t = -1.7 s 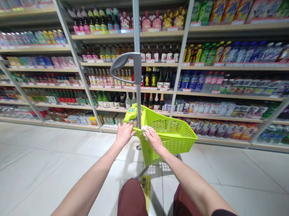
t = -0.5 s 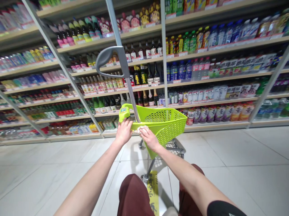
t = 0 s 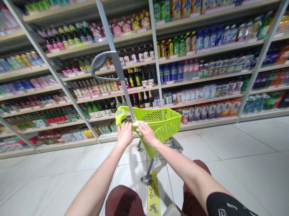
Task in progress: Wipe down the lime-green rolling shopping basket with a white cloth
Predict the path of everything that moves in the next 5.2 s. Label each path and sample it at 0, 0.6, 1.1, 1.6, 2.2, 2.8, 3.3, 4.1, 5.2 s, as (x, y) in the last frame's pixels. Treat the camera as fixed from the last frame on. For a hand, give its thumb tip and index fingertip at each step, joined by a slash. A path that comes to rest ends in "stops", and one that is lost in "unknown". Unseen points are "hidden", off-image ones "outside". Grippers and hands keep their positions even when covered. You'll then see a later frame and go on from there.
lime-green rolling shopping basket: (153, 127) (154, 131) (154, 132) (150, 133) (145, 133) (144, 136) (154, 135) (155, 133) (155, 132)
white cloth: (136, 125) (142, 124) (141, 127) (155, 123) (151, 124) (158, 122) (161, 118) (155, 121) (148, 124)
left hand: (132, 132)/(133, 123) (130, 131)/(129, 127) (129, 133)/(128, 129) (138, 137)/(136, 130) (151, 136)/(146, 123) (148, 131)/(142, 122) (149, 133)/(145, 122) (150, 127)/(153, 118) (147, 130)/(150, 121)
right hand: (141, 131)/(138, 127) (147, 130)/(142, 125) (147, 133)/(141, 128) (158, 127)/(152, 123) (157, 134)/(150, 125) (161, 127)/(155, 123) (164, 124)/(159, 116) (166, 129)/(162, 119) (170, 132)/(166, 121)

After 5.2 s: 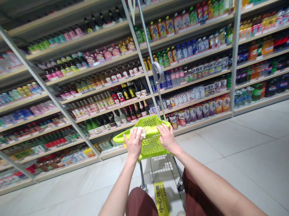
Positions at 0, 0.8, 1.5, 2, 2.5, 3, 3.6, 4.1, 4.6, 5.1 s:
white cloth: (141, 133) (147, 131) (140, 132) (137, 132) (133, 134) (143, 135) (143, 135) (141, 137) (140, 138) (153, 133)
left hand: (141, 138)/(143, 129) (148, 138)/(150, 130) (138, 138)/(141, 131) (136, 137)/(138, 130) (132, 139)/(133, 132) (141, 143)/(145, 135) (141, 141)/(144, 133) (138, 144)/(141, 137) (139, 144)/(141, 136) (152, 138)/(154, 131)
right hand: (162, 136)/(157, 127) (159, 137)/(155, 127) (158, 135)/(153, 128) (159, 134)/(154, 128) (161, 132)/(157, 126) (155, 131)/(152, 125) (157, 130)/(155, 126) (160, 130)/(157, 126) (157, 132)/(154, 130) (172, 126)/(169, 126)

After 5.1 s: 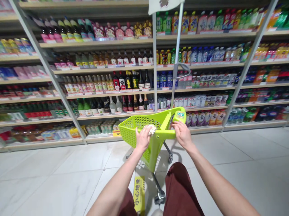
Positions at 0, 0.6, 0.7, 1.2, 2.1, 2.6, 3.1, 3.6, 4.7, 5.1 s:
lime-green rolling shopping basket: (148, 137) (151, 133) (149, 133) (144, 135) (144, 135) (144, 133) (146, 133) stops
white cloth: (152, 129) (162, 127) (161, 127) (151, 129) (128, 136) (129, 135) (126, 135) (133, 134) (142, 132) (154, 129)
left hand: (150, 134)/(153, 127) (159, 131)/(162, 124) (158, 131)/(161, 125) (148, 134)/(152, 128) (126, 142)/(130, 134) (129, 141)/(132, 134) (126, 141)/(129, 134) (134, 139)/(135, 132) (141, 136)/(143, 130) (153, 135)/(156, 128)
right hand: (175, 127)/(171, 126) (177, 125)/(175, 126) (177, 125)/(175, 126) (162, 132)/(159, 127) (147, 141)/(145, 133) (146, 141)/(143, 132) (153, 137)/(150, 129) (160, 133)/(158, 126) (165, 132)/(163, 125) (159, 133)/(157, 127)

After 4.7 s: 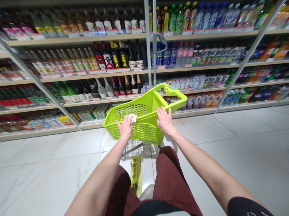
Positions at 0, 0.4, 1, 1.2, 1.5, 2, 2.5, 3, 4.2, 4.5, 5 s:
white cloth: (132, 119) (146, 116) (155, 117) (165, 111) (167, 114) (170, 109) (169, 108) (167, 105) (141, 116) (136, 126) (130, 130)
left hand: (132, 124)/(134, 116) (145, 122)/(148, 114) (155, 124)/(153, 113) (157, 127)/(154, 116) (152, 135)/(152, 126) (154, 138)/(155, 129) (153, 137)/(155, 126) (150, 135)/(151, 125) (134, 136)/(135, 126) (129, 139)/(128, 129) (121, 141)/(121, 131)
right hand: (158, 119)/(156, 110) (151, 120)/(149, 113) (154, 119)/(155, 111) (166, 115)/(164, 105) (169, 121)/(164, 117) (170, 118)/(165, 114) (169, 118)/(164, 113) (166, 115)/(162, 110) (143, 123)/(138, 121) (138, 132)/(133, 131) (131, 135)/(127, 134)

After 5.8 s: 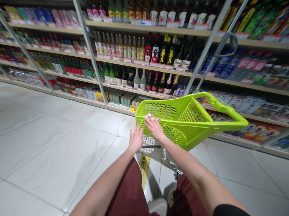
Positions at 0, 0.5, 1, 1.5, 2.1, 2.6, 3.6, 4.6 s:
lime-green rolling shopping basket: (175, 122) (175, 122) (175, 120) (175, 119) (172, 120) (170, 120) (168, 121) (175, 121)
white cloth: (149, 118) (140, 117) (141, 117) (153, 114) (197, 120) (203, 115) (187, 118) (178, 141)
left hand: (141, 138)/(142, 128) (133, 139)/(135, 129) (134, 136)/(135, 126) (141, 129)/(142, 119) (147, 125)/(150, 116) (153, 126)/(153, 123) (160, 143)/(164, 136) (166, 140)/(166, 134)
right hand: (149, 127)/(144, 124) (140, 128)/(136, 124) (140, 127)/(136, 124) (150, 123)/(147, 120) (187, 122)/(182, 118) (203, 119)/(197, 113) (189, 122)/(184, 117) (179, 152)/(174, 143)

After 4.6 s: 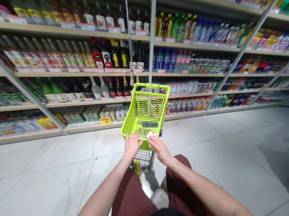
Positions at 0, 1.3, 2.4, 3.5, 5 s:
lime-green rolling shopping basket: (145, 120) (158, 117) stops
white cloth: (151, 137) (169, 129) (174, 128) (179, 126) (167, 130)
left hand: (142, 140)/(141, 135) (149, 139)/(152, 130) (148, 140)/(152, 130) (151, 140)/(155, 131) (165, 136)/(169, 132)
right hand: (154, 145)/(148, 140) (169, 134)/(165, 128) (174, 133)/(170, 127) (178, 131)/(174, 126) (179, 134)/(175, 127)

